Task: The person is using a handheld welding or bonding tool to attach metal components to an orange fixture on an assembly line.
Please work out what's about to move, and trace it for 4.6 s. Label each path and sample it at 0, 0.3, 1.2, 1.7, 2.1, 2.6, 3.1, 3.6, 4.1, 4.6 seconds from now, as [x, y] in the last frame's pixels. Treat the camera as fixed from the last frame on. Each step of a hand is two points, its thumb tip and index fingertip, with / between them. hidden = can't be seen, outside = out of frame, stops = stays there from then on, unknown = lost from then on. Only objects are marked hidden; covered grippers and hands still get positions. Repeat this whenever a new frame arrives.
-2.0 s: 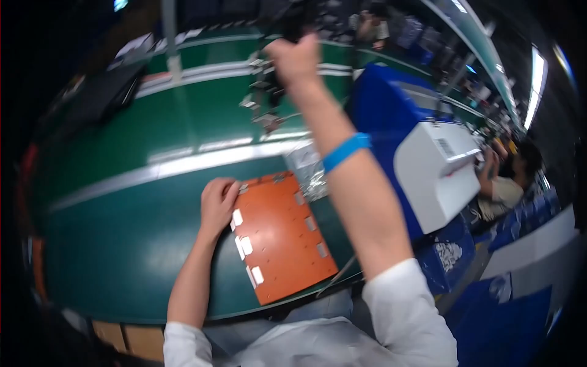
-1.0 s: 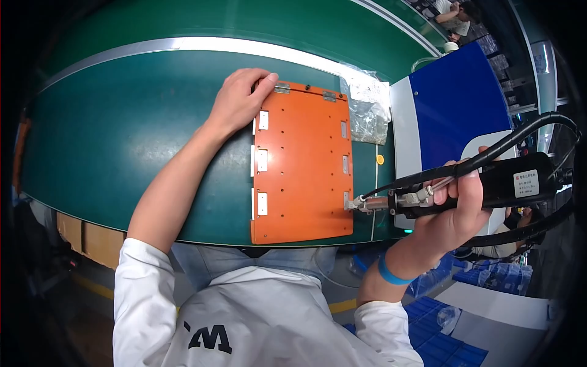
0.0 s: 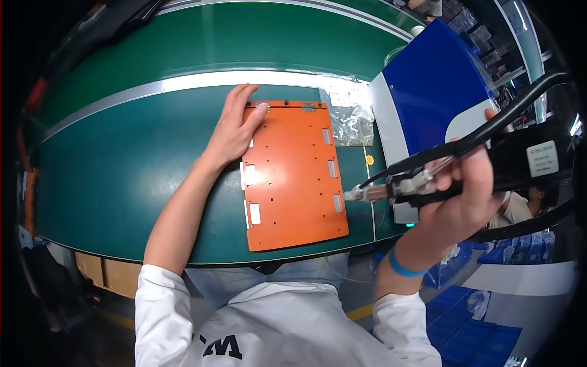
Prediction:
black electric screwdriver: [477, 170] [445, 163] [485, 147] [447, 167] [441, 163] [474, 164] [473, 175] [440, 163] [448, 163] [472, 139]
left hand: [262, 107]/[254, 88] [251, 100]/[250, 89] [249, 99]/[249, 92] [250, 100]/[249, 91] [251, 100]/[250, 92] [250, 100]/[250, 94] [251, 101]/[251, 95] [250, 100]/[250, 94] [251, 101]/[250, 95] [324, 206]/[325, 190]
right hand: [474, 144]/[484, 107] [436, 135]/[447, 108] [492, 111]/[494, 89] [441, 140]/[448, 113] [436, 137]/[448, 109] [481, 132]/[483, 114] [486, 145]/[492, 112] [434, 138]/[448, 108] [449, 137]/[457, 108] [499, 112]/[485, 61]

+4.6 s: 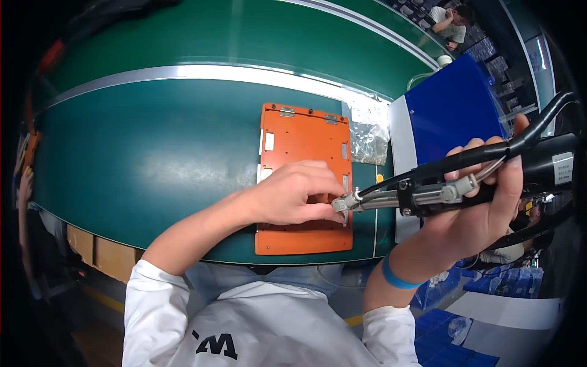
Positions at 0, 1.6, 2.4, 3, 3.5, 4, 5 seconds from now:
black electric screwdriver: [486, 179] [473, 193] [455, 189] [448, 189] [453, 163] [451, 159] [467, 151]
left hand: [338, 219]/[340, 204] [275, 109]/[269, 98] [276, 109]/[270, 102] [273, 109]/[268, 101] [274, 108]/[268, 103] [274, 109]/[269, 104] [269, 105]/[265, 103]
right hand: [514, 160]/[509, 110] [486, 164]/[481, 147] [456, 164]/[467, 138] [452, 160]/[460, 141] [459, 136]/[463, 119] [450, 132]/[460, 113] [475, 121]/[464, 118]

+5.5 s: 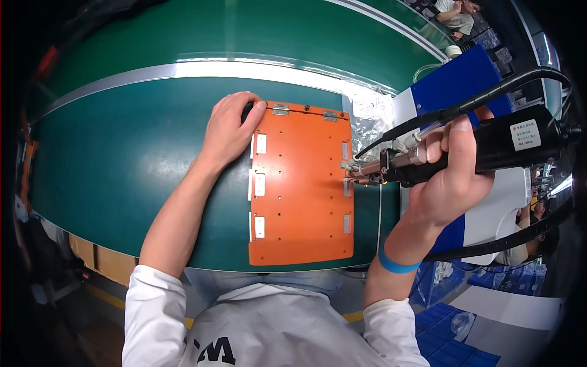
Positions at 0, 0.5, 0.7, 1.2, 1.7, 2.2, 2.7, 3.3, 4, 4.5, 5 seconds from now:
black electric screwdriver: [459, 151] [465, 143] [492, 144] [448, 113] [494, 121] [459, 100] [481, 99] [453, 96] [484, 166] [379, 228] [380, 228]
left hand: [261, 104]/[256, 102] [261, 102]/[257, 102] [263, 104]/[258, 102] [263, 104]/[258, 103] [263, 103]/[259, 101] [264, 106]/[259, 103] [263, 105]/[258, 102] [264, 105]/[260, 102] [268, 101]/[266, 102] stops
right hand: [459, 118]/[465, 96] [468, 110]/[472, 97] [511, 105]/[501, 101] [448, 81]/[452, 73] [511, 82]/[504, 73] [460, 68]/[464, 66] [486, 64]/[490, 58] [450, 61]/[459, 54] [535, 133]/[518, 116] [368, 195]/[419, 128] [369, 181]/[377, 137]

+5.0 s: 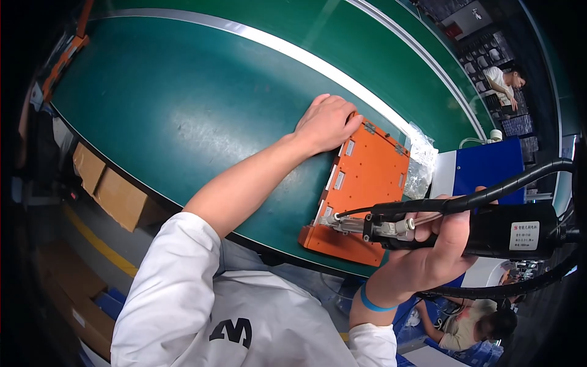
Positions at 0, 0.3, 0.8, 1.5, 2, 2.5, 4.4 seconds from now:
black electric screwdriver: [454, 230] [453, 230] [477, 226] [468, 218] [488, 222] [452, 210] [494, 219]
right hand: [464, 201]/[463, 180] [461, 200]/[475, 181] [513, 214]/[521, 182] [495, 191]/[494, 178] [521, 209]/[520, 183] [464, 184]/[471, 163] [540, 213]/[532, 194]

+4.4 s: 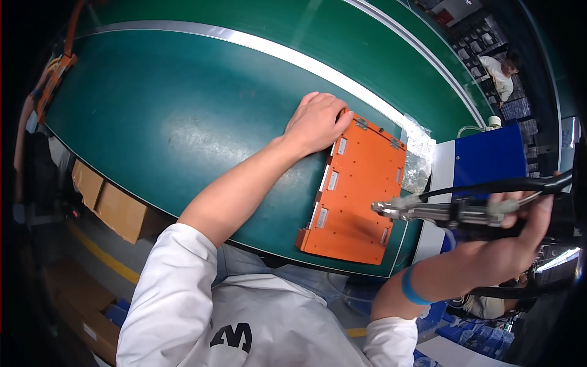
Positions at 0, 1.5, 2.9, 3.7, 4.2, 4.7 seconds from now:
black electric screwdriver: [495, 213] [465, 175] [479, 168] [455, 150] [451, 151] [498, 147]
right hand: [544, 204]/[535, 183] [486, 142]/[488, 125] [498, 131]/[487, 128] [461, 117]/[468, 102] [447, 111]/[461, 102] [524, 116]/[522, 105]

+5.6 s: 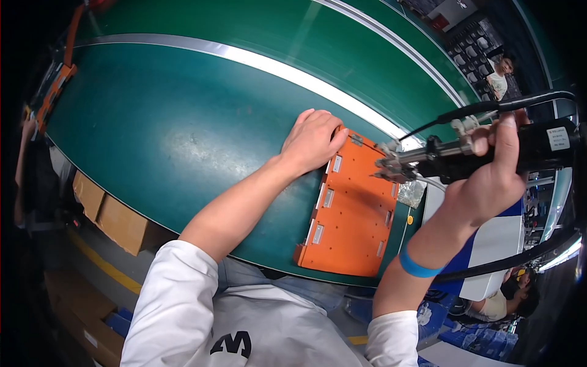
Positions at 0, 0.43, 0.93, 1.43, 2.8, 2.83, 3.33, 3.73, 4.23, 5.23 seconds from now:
black electric screwdriver: [486, 154] [444, 135] [452, 131] [447, 125] [443, 124] [443, 123] [477, 109] [479, 94] stops
orange fixture with hinged lid: [353, 203] [353, 203] [353, 203] [353, 203] [353, 203] [353, 203] [353, 203] [351, 206] [396, 215] [372, 151]
square metal plate: [394, 190] [394, 190] [394, 190] [394, 190] [394, 190] [394, 190] [394, 190] [394, 190] [401, 184] [412, 173]
left hand: [343, 131]/[338, 129] [344, 133]/[337, 130] [342, 130]/[337, 128] [342, 133]/[337, 130] [343, 134]/[338, 129] [342, 135]/[338, 129] [336, 121]/[334, 116] [337, 274]/[344, 254] [399, 229]/[406, 219] [365, 117]/[358, 93]
right hand: [505, 115]/[502, 106] [444, 98]/[457, 89] [462, 98]/[465, 95] [451, 92]/[459, 84] [446, 92]/[452, 87] [444, 91]/[450, 88] [489, 80]/[496, 84] [444, 177]/[466, 161] [360, 265]/[389, 235] [416, 171]/[417, 179]

